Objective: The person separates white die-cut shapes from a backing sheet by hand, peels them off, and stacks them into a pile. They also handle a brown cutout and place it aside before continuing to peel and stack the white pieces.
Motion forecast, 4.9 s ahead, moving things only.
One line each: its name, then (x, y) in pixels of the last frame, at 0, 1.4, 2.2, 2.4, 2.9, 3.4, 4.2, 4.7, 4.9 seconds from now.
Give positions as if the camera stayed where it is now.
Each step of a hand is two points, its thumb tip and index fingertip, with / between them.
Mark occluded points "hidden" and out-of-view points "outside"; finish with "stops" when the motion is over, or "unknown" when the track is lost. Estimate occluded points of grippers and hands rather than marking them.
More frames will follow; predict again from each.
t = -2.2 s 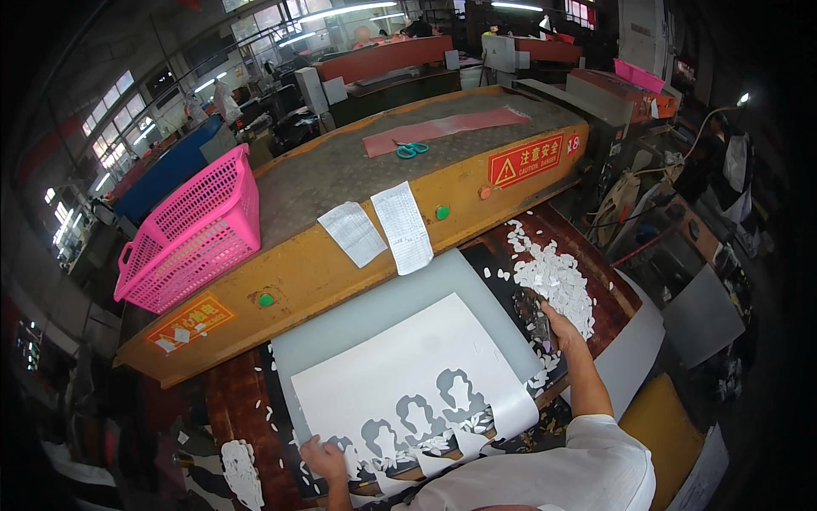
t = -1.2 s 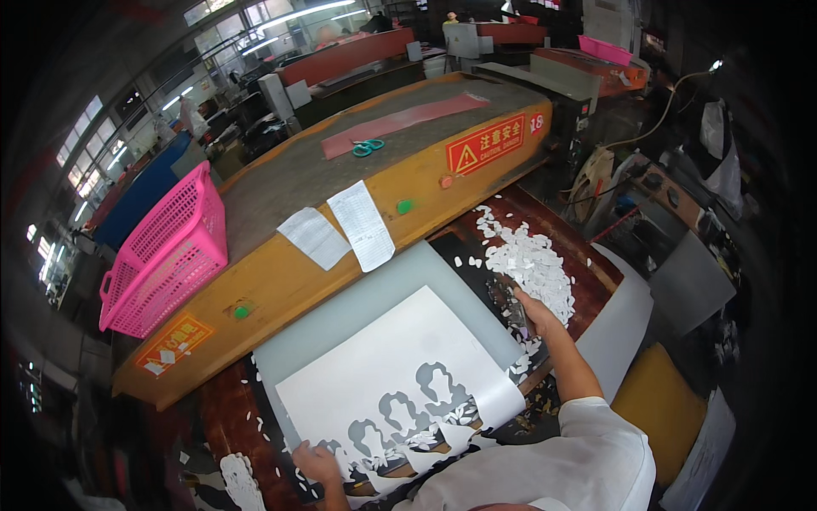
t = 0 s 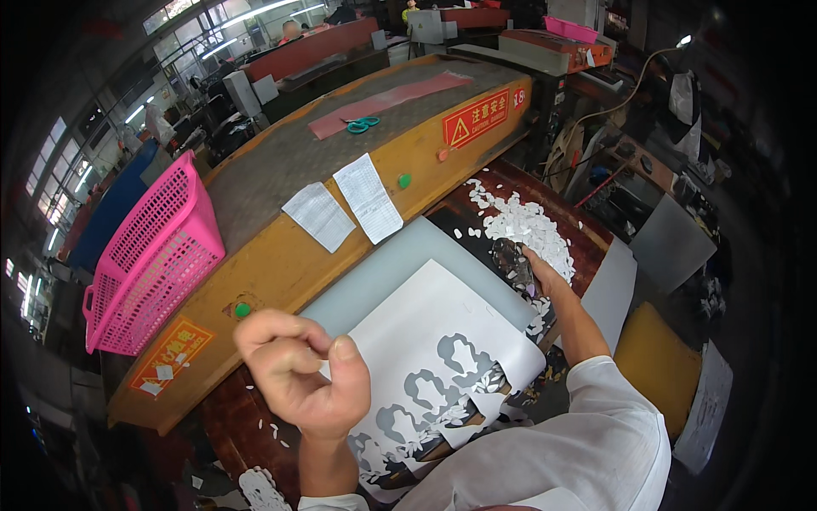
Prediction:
brown cutting die: (516, 267) (510, 268) (510, 265) (510, 265) (509, 265) (508, 264) (503, 260) (513, 253) (493, 268)
left hand: (336, 336)/(317, 361) (372, 374)/(361, 361) (371, 374)/(360, 361) unknown
right hand: (522, 247)/(506, 261) (513, 248)/(509, 266) (514, 248)/(510, 266) (513, 247)/(509, 265) (512, 247)/(508, 265) (508, 246)/(505, 265) (502, 253)/(498, 266) (514, 237)/(508, 251) (489, 257)/(483, 262)

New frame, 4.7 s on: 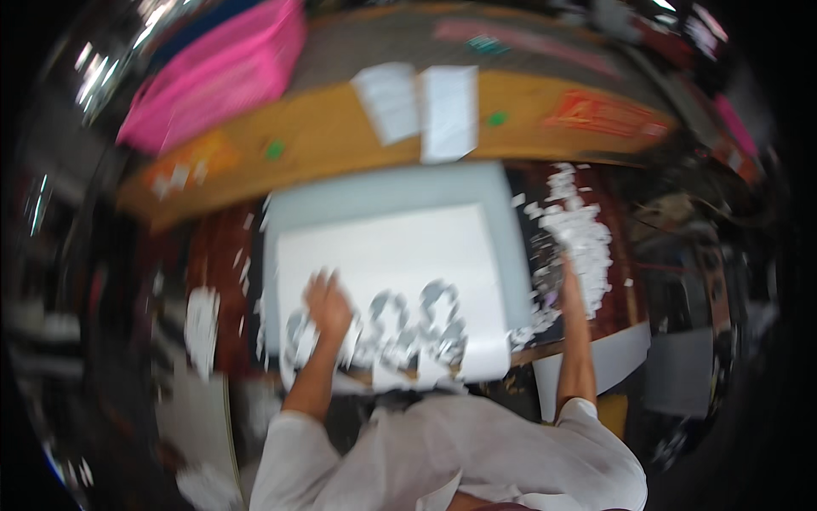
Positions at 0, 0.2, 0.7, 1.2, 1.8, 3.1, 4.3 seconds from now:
white sheet with die-cut holes: (387, 284) (387, 284) (373, 296) (386, 287) (398, 289) (605, 377) (535, 285)
brown cutting die: (551, 266) (523, 266) (529, 240) (539, 262) (539, 262) hidden hidden
left hand: (340, 291)/(334, 272) (339, 292)/(333, 277) (303, 339)/(279, 330) (273, 323)/(261, 313) (283, 335)/(284, 339) (499, 301)/(538, 247) (450, 306)/(445, 289)
right hand: (562, 252)/(549, 260) (527, 255)/(520, 254) (512, 264)/(533, 256) (512, 281)/(524, 264) (484, 333)/(491, 329) (599, 373)/(658, 319) (574, 316)/(575, 309)

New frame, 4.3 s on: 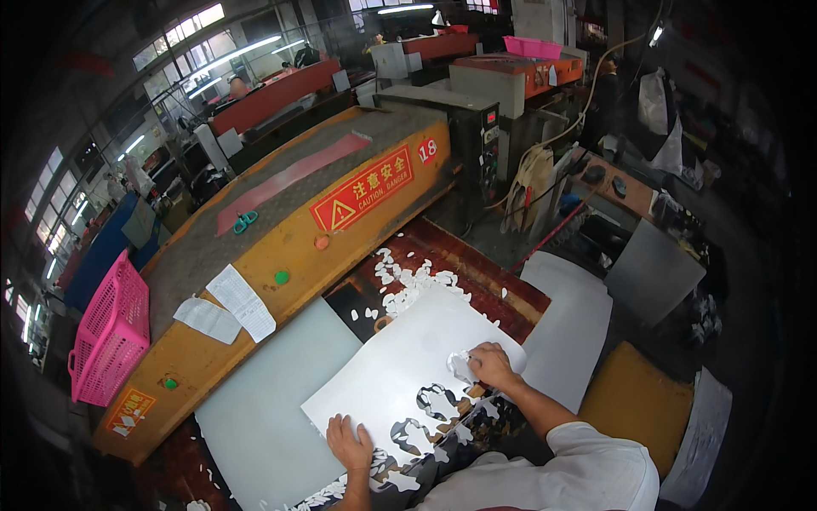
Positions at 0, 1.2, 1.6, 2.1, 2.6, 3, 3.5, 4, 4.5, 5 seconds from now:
white sheet with die-cut holes: (411, 370) (432, 357) (432, 357) (432, 357) (432, 357) (432, 357) hidden hidden hidden hidden
left hand: (360, 428)/(347, 419) (473, 488)/(469, 494) (488, 465)/(486, 474) (592, 296)/(588, 306) (552, 186)/(548, 185) (521, 200)/(512, 201) (526, 241)/(530, 254) (527, 244)/(541, 248) (502, 199)/(504, 211) (480, 175)/(477, 182)
right hand: (473, 361)/(472, 354) (558, 414)/(554, 419) (629, 446)/(632, 446) (646, 401)/(645, 403) (677, 287)/(675, 289) (650, 226)/(647, 229) (565, 181)/(564, 176) (578, 188)/(577, 188) (552, 177)/(555, 180) (479, 125)/(475, 123)

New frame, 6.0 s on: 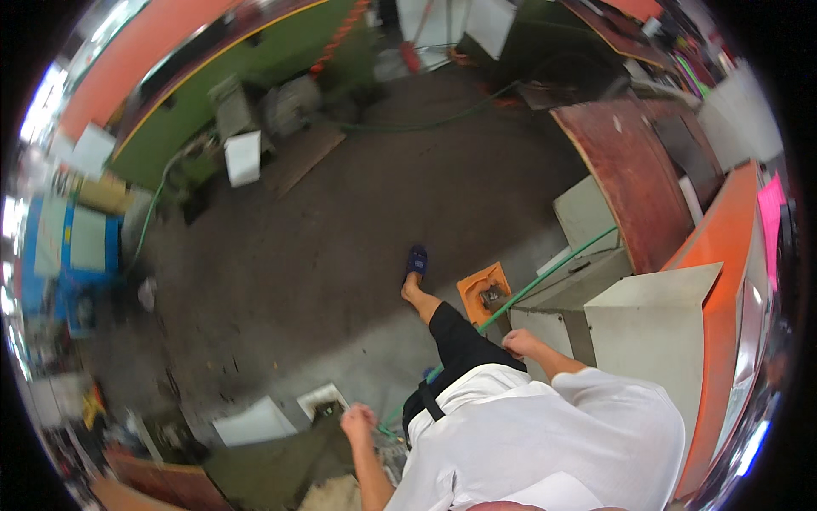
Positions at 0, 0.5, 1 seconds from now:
left hand: (358, 406)/(362, 405) (324, 283)/(325, 287) (330, 168)/(328, 177)
right hand: (505, 343)/(505, 348) (471, 206)/(468, 210) (437, 58)/(435, 63)

